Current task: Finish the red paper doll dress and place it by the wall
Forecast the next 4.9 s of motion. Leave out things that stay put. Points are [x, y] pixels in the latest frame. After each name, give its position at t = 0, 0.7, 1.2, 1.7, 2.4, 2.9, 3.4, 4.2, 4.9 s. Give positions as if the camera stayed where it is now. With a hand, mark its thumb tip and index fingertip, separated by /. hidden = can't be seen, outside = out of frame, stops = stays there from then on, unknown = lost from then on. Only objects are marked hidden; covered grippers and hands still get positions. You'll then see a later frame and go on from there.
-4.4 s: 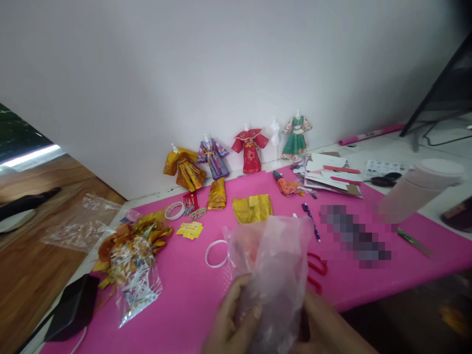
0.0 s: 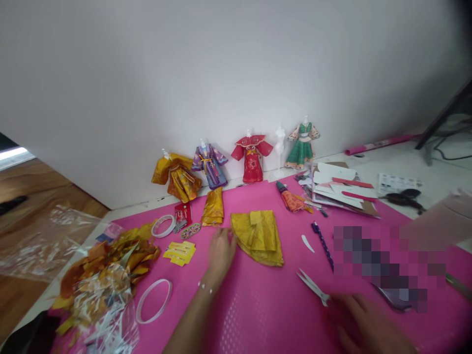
red-handled scissors: [327, 300] [330, 295] [337, 330] stops
stack of fan-shaped yellow fabric: [258, 242] [261, 245] [236, 284] [222, 304] stops
folded yellow fabric dress piece: [263, 231] [267, 238] [245, 269] [237, 262] [262, 327] [259, 336] [263, 342] [271, 342] [222, 343]
left hand: [235, 236]/[233, 232] [238, 234]/[235, 241] [216, 313]/[211, 325] [221, 330]/[219, 342] [250, 331]/[245, 320] [254, 335]/[252, 339] [249, 342]/[251, 325] [231, 331]/[236, 323] outside/[229, 338]
right hand: [339, 320]/[329, 304] [333, 304]/[324, 295] [274, 275]/[272, 274] [260, 270]/[261, 273] [272, 315]/[284, 313] [276, 333]/[272, 303] [287, 324]/[268, 312] unknown

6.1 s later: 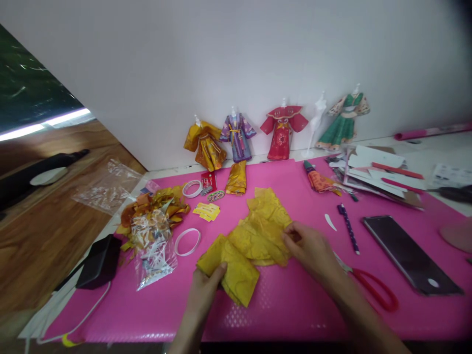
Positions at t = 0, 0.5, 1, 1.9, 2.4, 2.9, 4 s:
stack of fan-shaped yellow fabric: [263, 232] [275, 221] [268, 227] stops
folded yellow fabric dress piece: [230, 268] [252, 251] hidden hidden hidden hidden hidden
yellow fabric strip: [258, 239] [258, 239] [264, 263] [263, 269] [275, 273] [273, 278] [282, 283]
left hand: [228, 262]/[226, 257] [251, 242]/[240, 229] [263, 253]/[256, 233] [241, 248]/[239, 239] [257, 258]/[254, 244] [257, 263]/[250, 249] [303, 293]/[289, 269]
right hand: [286, 236]/[286, 239] [297, 219]/[292, 220] [289, 296]/[282, 292] [284, 288]/[291, 259] [295, 291]/[300, 260] [309, 283]/[310, 261] [310, 287]/[312, 267]

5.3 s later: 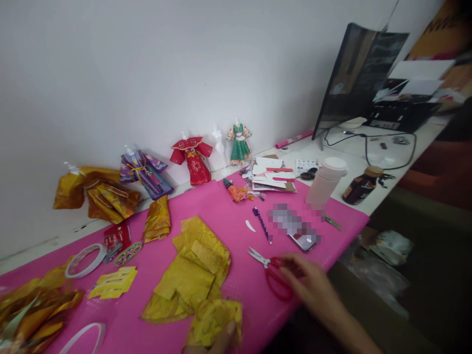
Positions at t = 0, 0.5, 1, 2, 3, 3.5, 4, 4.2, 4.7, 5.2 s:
yellow fabric strip: hidden hidden [228, 317] [251, 317] [238, 322] [235, 317] [232, 319] [231, 319] [231, 323] [229, 322]
green lighter: [328, 219] [325, 217] [333, 240] [313, 328] [294, 310] [293, 343] [291, 331] [289, 331] stops
right hand: [281, 267]/[277, 261] [327, 219]/[331, 218] [337, 248]/[331, 243] [307, 347]/[301, 343] [276, 322]/[283, 330] [292, 326]/outside [289, 320]/outside [286, 322]/outside [283, 318]/outside [283, 321]/outside

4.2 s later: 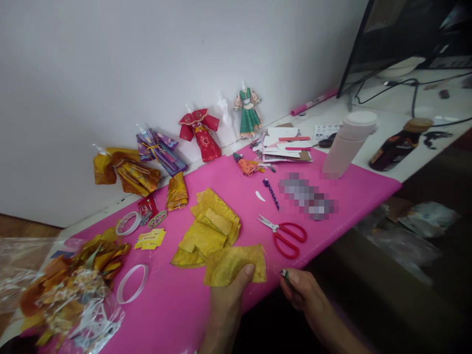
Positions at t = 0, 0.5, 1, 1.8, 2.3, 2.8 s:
yellow fabric strip: [235, 265] [235, 268] [233, 268] [229, 273] [225, 272] [225, 272]
green lighter: [288, 278] [285, 277] [284, 279] [281, 279] [276, 279] [276, 275]
right hand: [285, 271]/[293, 301] [283, 269]/[289, 297] [283, 271]/[290, 299] [279, 272]/[284, 300] [276, 271]/[282, 297] [274, 268]/[281, 291]

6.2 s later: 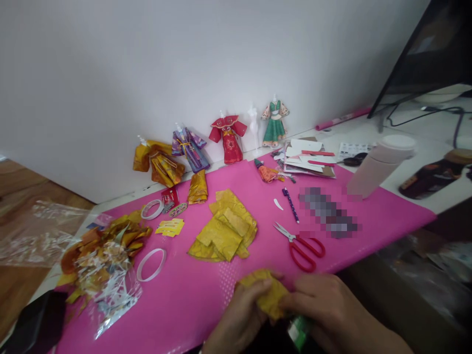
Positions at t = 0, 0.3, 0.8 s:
yellow fabric strip: [264, 292] [241, 275] [240, 275]
left hand: [268, 278]/[279, 280] [252, 267]/[252, 257] [251, 268]/[250, 257]

